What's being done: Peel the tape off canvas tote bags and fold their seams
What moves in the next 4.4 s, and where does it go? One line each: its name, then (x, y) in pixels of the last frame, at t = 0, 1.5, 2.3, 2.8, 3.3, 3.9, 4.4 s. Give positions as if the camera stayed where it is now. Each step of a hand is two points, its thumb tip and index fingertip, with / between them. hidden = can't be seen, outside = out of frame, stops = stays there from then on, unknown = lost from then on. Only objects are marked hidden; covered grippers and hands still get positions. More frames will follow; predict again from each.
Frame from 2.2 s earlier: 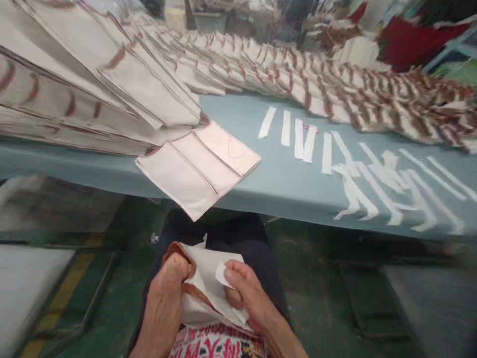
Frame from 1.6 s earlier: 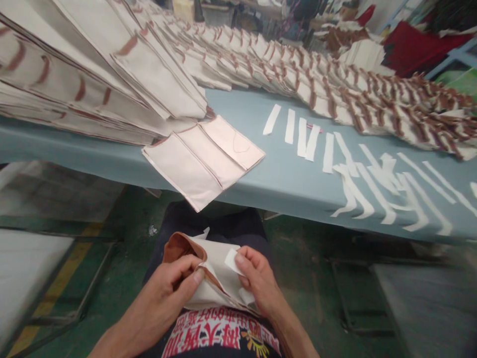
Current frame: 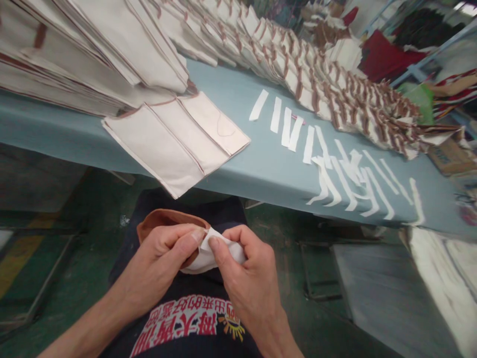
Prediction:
cream canvas bag with brown lining: (195, 255) (186, 232) (191, 261) (186, 248) (193, 208) (207, 249) (194, 267)
white fabric strip: (216, 242) (216, 263) (215, 278) (209, 292) (206, 276) (203, 279) (209, 288)
left hand: (206, 234)/(188, 264) (196, 243)/(204, 259) (197, 238)/(202, 255) (187, 249)/(195, 259) (191, 236)/(204, 251) (196, 237)/(208, 252) (194, 237)/(192, 262)
right hand: (213, 236)/(219, 254) (198, 237)/(214, 249) (216, 236)/(214, 209) (215, 251)/(232, 250) (213, 241)/(226, 248) (216, 242)/(224, 245) (227, 255)/(223, 266)

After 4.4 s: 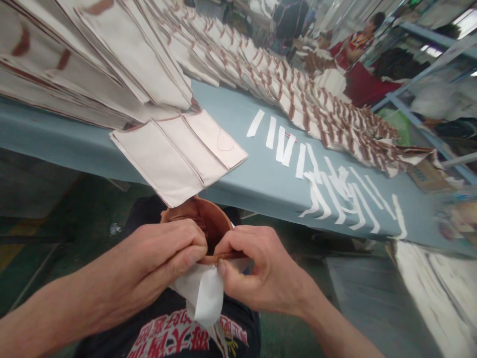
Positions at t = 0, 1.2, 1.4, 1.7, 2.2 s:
cream canvas bag with brown lining: (195, 276) (224, 281) (213, 266) (215, 258) (214, 274)
white fabric strip: (209, 296) (205, 309) (202, 311) (208, 315) (209, 307)
left hand: (196, 248)/(192, 272) (226, 256)/(191, 275) (226, 249)/(196, 269) (225, 261)/(190, 280) (222, 255)/(190, 276)
right hand: (226, 266)/(222, 275) (225, 265)/(243, 286) (227, 268)/(232, 281) (237, 263)/(238, 289) (219, 259)/(245, 277)

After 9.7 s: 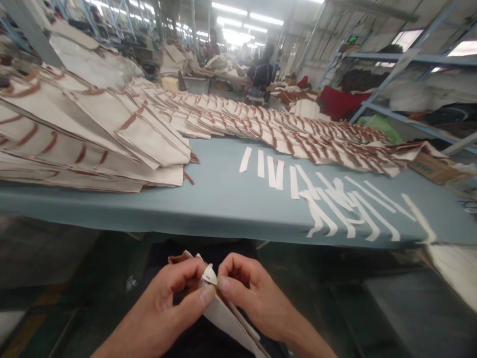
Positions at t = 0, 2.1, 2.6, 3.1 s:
cream canvas bag with brown lining: (219, 310) hidden hidden (192, 273)

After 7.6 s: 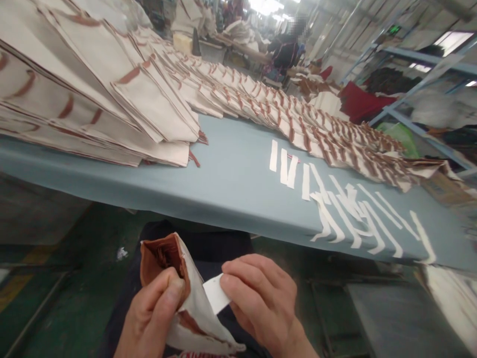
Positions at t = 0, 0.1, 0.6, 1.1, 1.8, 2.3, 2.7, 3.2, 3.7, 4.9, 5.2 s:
cream canvas bag with brown lining: (189, 298) (186, 298) (187, 287) (194, 302) (200, 298) (197, 298) (203, 310) (186, 286) (182, 326) (191, 330) (192, 332)
white fabric strip: (216, 293) (213, 295) (222, 290) (210, 291) (213, 281) (211, 277) (212, 282) (210, 285) (210, 334) outside outside
left hand: (184, 275)/(171, 316) (177, 277)/(174, 318) (187, 291)/(186, 314) (203, 275)/(195, 301) (210, 267)/(202, 297) (200, 259)/(202, 286) (205, 280)/(208, 291) (202, 286)/(208, 299) (194, 284)/(196, 298) (180, 299)/(203, 310) (180, 309)/(206, 310)
right hand: (230, 286)/(211, 285) (233, 289)/(214, 287) (231, 290)/(219, 296) (213, 288)/(219, 306) (217, 278)/(225, 294) (213, 269)/(222, 285) (213, 271)/(221, 288) (208, 263)/(215, 284) (215, 276)/(219, 257) outside/(223, 312) (198, 298)/(215, 309)

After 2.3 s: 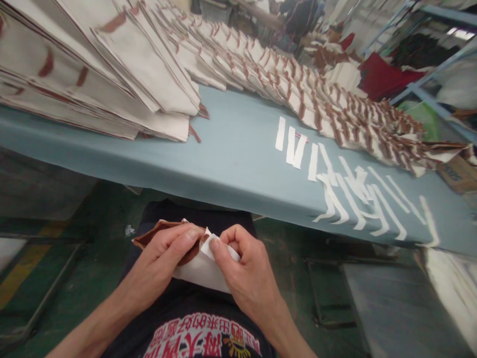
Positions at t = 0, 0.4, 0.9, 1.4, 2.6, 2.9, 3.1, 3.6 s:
cream canvas bag with brown lining: (197, 266) (202, 277) (185, 255) (180, 289) (189, 293) (190, 294) (191, 298) (194, 324)
white fabric strip: (210, 248) (212, 253) (210, 256) (208, 298) (191, 322) (185, 324) (190, 332) outside
left hand: (199, 231)/(202, 256) (205, 251)/(208, 261) (202, 256)/(208, 267) (192, 252)/(195, 265) (178, 264)/(200, 275) (177, 273)/(203, 275) (178, 266)/(200, 271) (189, 309)/(167, 318)
right hand: (213, 240)/(222, 256) (213, 243)/(221, 259) (208, 236)/(215, 255) (214, 244)/(218, 227) (170, 319)/(222, 278) (194, 261)/(214, 275) (179, 303)/(219, 289) (209, 314)/(223, 334)

